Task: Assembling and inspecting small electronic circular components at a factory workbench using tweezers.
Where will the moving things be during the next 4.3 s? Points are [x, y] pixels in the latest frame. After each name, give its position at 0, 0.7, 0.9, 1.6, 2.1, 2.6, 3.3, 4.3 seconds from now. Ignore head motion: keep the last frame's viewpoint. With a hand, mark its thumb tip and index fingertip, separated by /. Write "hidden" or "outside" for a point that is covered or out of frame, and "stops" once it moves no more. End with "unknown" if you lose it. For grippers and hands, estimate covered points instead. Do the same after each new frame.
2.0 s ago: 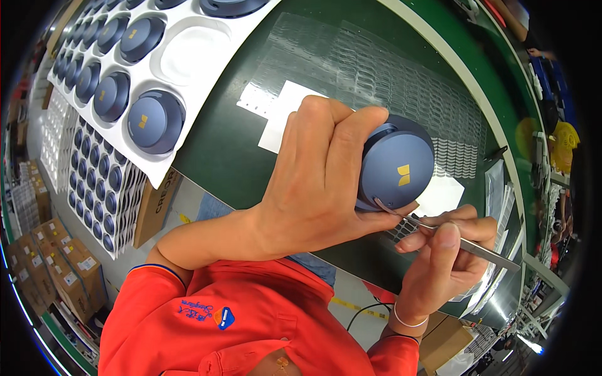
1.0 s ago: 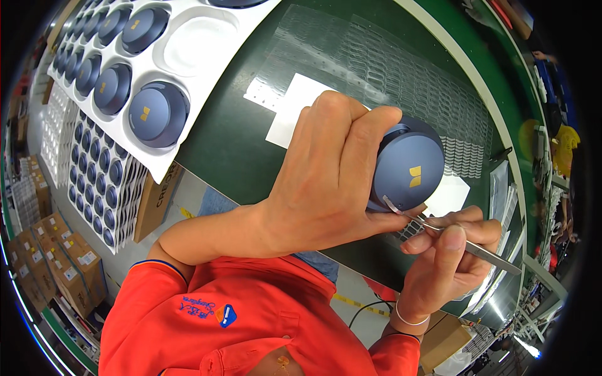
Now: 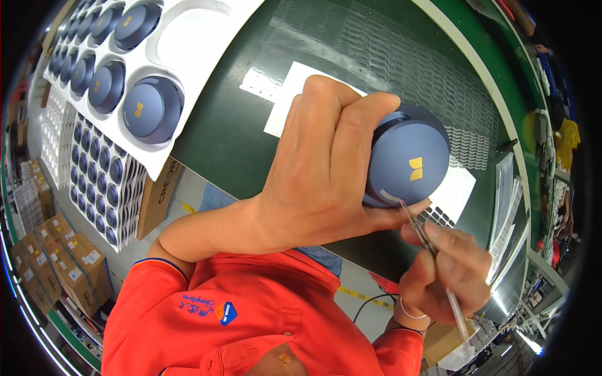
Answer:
blue headphone ear cup with gold logo: [407, 158] [402, 157] [390, 155] [352, 251] [362, 256] [365, 254] [376, 208] [383, 241]
metal tweezers: [435, 263] [430, 274] [461, 247] [458, 200] [464, 200] [470, 200] [480, 259] [480, 251]
small curved grey strip: [388, 196] [385, 195] [367, 189] [331, 264] hidden hidden hidden hidden
left hand: [403, 184]/[389, 100] [396, 184]/[382, 101] [385, 188]/[375, 97] [342, 273]/[362, 217] [353, 276]/[382, 221] [354, 279]/[385, 215] [409, 254]/[410, 104] [408, 237]/[416, 153]
right hand: [403, 255]/[440, 252] [390, 254]/[435, 260] [465, 262]/[475, 237] [425, 208]/[436, 194] unknown

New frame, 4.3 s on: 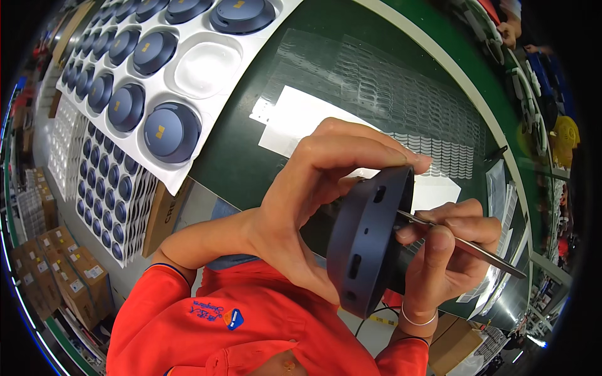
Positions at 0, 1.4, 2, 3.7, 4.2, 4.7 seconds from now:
blue headphone ear cup with gold logo: [371, 240] [371, 253] [369, 254] [205, 66] stops
blue headphone ear cup with gold logo: [242, 14] [242, 14] [242, 14] outside [369, 228] [369, 229]
metal tweezers: [460, 243] [421, 295] [420, 260] [460, 169] [440, 152] [440, 153]
left hand: [394, 237]/[387, 163] [386, 243]/[390, 174] [374, 284]/[390, 185] [236, 16]/outside [340, 248]/[377, 188] [341, 247]/[380, 190]
right hand: [443, 229]/[451, 221] [375, 267]/[417, 267] [366, 265]/[373, 252] [457, 161]/[444, 159] [423, 145]/[422, 145] [420, 146]/[420, 148]

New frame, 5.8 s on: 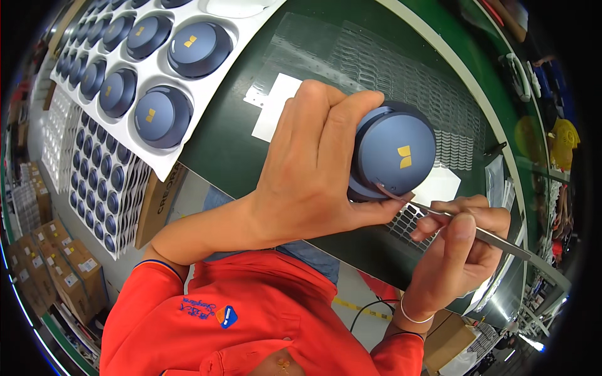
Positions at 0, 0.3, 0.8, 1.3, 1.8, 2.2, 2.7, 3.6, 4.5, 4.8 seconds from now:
blue headphone ear cup with gold logo: [393, 152] [390, 148] [389, 149] [385, 150] [385, 152] [384, 152] [379, 151] [307, 232] [360, 237] [374, 229]
metal tweezers: [468, 227] [462, 219] [459, 215] [442, 244] [426, 261] [425, 269] [437, 241] [430, 190] [465, 166] [481, 170]
white glossy backing sheet: [350, 143] [350, 143] [350, 143] [350, 143] [350, 143] [350, 143] [350, 143] [350, 143] [347, 136] [362, 138]
clear sheet of curved grey strips: [449, 150] [449, 150] [449, 150] [449, 150] [449, 150] [449, 150] [449, 150] [449, 150] [404, 151] [415, 157]
small curved grey strip: [385, 191] [383, 187] [382, 187] [376, 186] [376, 190] [375, 189] [370, 186] [284, 249] [342, 250] [360, 245]
left hand: [374, 182]/[379, 96] [369, 172]/[369, 96] [368, 172]/[367, 98] [371, 171]/[368, 99] [371, 175]/[368, 99] [368, 175]/[363, 100] [365, 176]/[355, 98] [297, 252]/[317, 196] [347, 255]/[368, 198] [366, 250]/[374, 191]
right hand: [472, 214]/[464, 210] [468, 204]/[457, 206] [460, 198]/[450, 203] [415, 239]/[454, 230] [407, 261]/[436, 255] [400, 268]/[431, 264] [422, 237]/[444, 226] [411, 193]/[420, 180] [457, 160]/[447, 137] [483, 168]/[473, 149]

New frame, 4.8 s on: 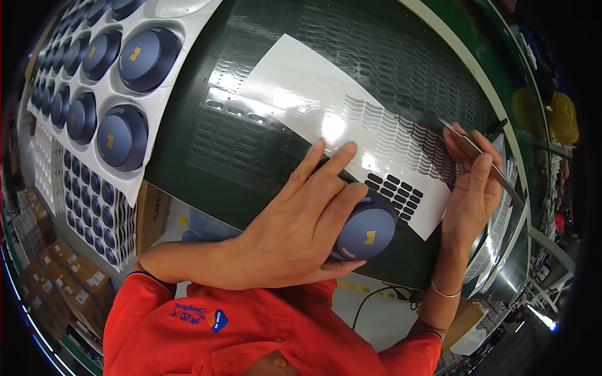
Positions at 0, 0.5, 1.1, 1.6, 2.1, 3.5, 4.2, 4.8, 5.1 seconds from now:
blue headphone ear cup with gold logo: [364, 230] [328, 259] [336, 258] [325, 231] [330, 189] [341, 242] [341, 245] [342, 252] [341, 252]
metal tweezers: [483, 158] [428, 181] [426, 178] [485, 197] [475, 250] [449, 255] [447, 259] [436, 289] [432, 291]
small curved grey strip: [347, 252] [304, 277] [314, 276] [269, 246] hidden hidden hidden hidden hidden
small black oval pad: hidden hidden [361, 184] [418, 187] hidden hidden hidden hidden hidden
left hand: [355, 255]/[359, 193] [317, 277]/[340, 223] [321, 272]/[340, 217] [305, 299]/[338, 179] [336, 307]/[355, 109] [375, 238]/[329, 135] [366, 246]/[324, 147] [365, 248]/[325, 166] [369, 245]/[327, 164]
right hand: [486, 156]/[474, 133] [395, 189]/[407, 171] [394, 186]/[408, 169] [480, 190]/[482, 185] [457, 237]/[475, 223] [435, 239]/[446, 233] [409, 241]/[451, 233] [416, 269]/[441, 264] [411, 272]/[436, 268]

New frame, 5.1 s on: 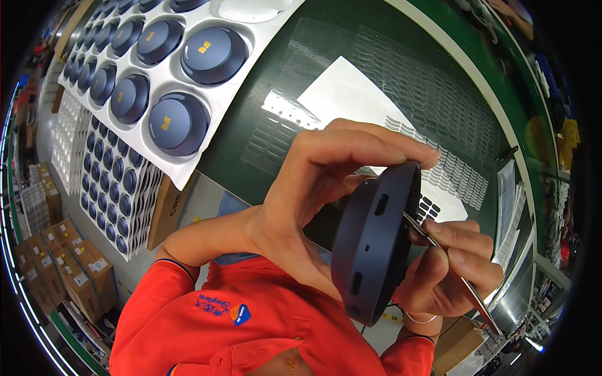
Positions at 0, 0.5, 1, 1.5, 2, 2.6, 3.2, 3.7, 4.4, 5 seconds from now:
blue headphone ear cup with gold logo: [376, 243] [377, 246] [375, 249] [375, 253] [371, 246] [326, 273] outside [251, 9] stops
blue headphone ear cup with gold logo: outside outside outside outside outside outside outside outside [331, 207] [394, 224]
metal tweezers: [453, 269] [434, 286] [448, 278] [455, 276] [478, 295] [508, 307] [510, 282] [511, 239] [475, 183] [468, 159]
left hand: [403, 232]/[391, 156] [406, 241]/[389, 158] [401, 243]/[390, 161] [392, 248]/[397, 170] [385, 257]/[400, 172] [341, 270]/[344, 187] [237, 10]/outside outside [303, 252]/[351, 143] [370, 245]/[411, 192]
right hand: [436, 254]/[456, 249] [390, 260]/[443, 267] [418, 294]/[454, 269] [373, 282]/[384, 270] [474, 312]/[452, 250] [514, 296]/[518, 238] [520, 260]/[507, 220] [512, 247]/[510, 187] [483, 175]/[464, 171] [448, 149]/[447, 148]

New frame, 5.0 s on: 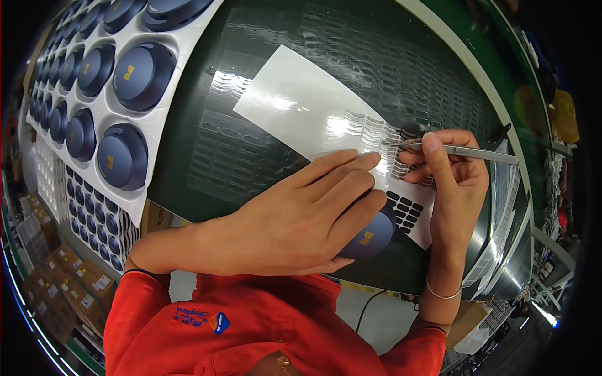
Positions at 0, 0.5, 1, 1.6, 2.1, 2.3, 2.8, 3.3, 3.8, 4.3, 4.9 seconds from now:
blue headphone ear cup with gold logo: [367, 233] [373, 227] [379, 215] [388, 183] [387, 186] [388, 185] [387, 183] [381, 182] [332, 243] [344, 254] [349, 252]
metal tweezers: [454, 150] [452, 151] [493, 210] [471, 248] [465, 242] [466, 243] [433, 301] [427, 304] [472, 216] [442, 190] [466, 200]
small curved grey strip: hidden [390, 146] [430, 186] [375, 225] [375, 222] [374, 221] [370, 225] [365, 224] [306, 259] [325, 269] [329, 264]
small black oval pad: hidden hidden hidden hidden hidden hidden hidden hidden [373, 197] [373, 197] [403, 207]
left hand: [342, 256]/[383, 199] [342, 254]/[384, 196] [356, 243]/[391, 169] [370, 201]/[392, 118] [370, 199]/[386, 119] [369, 199]/[386, 120] [370, 198]/[381, 117] [369, 198]/[370, 115] [317, 265]/[344, 191] [332, 273]/[374, 220] [334, 278]/[376, 211]
right hand: [429, 140]/[427, 138] [429, 138]/[426, 141] [492, 194]/[478, 192] [467, 231]/[461, 228] [463, 227]/[457, 222] [462, 228]/[456, 223] [398, 293]/[443, 298] [405, 315]/[440, 296] [466, 210]/[467, 199] [415, 190]/[421, 180] [455, 196]/[461, 189]

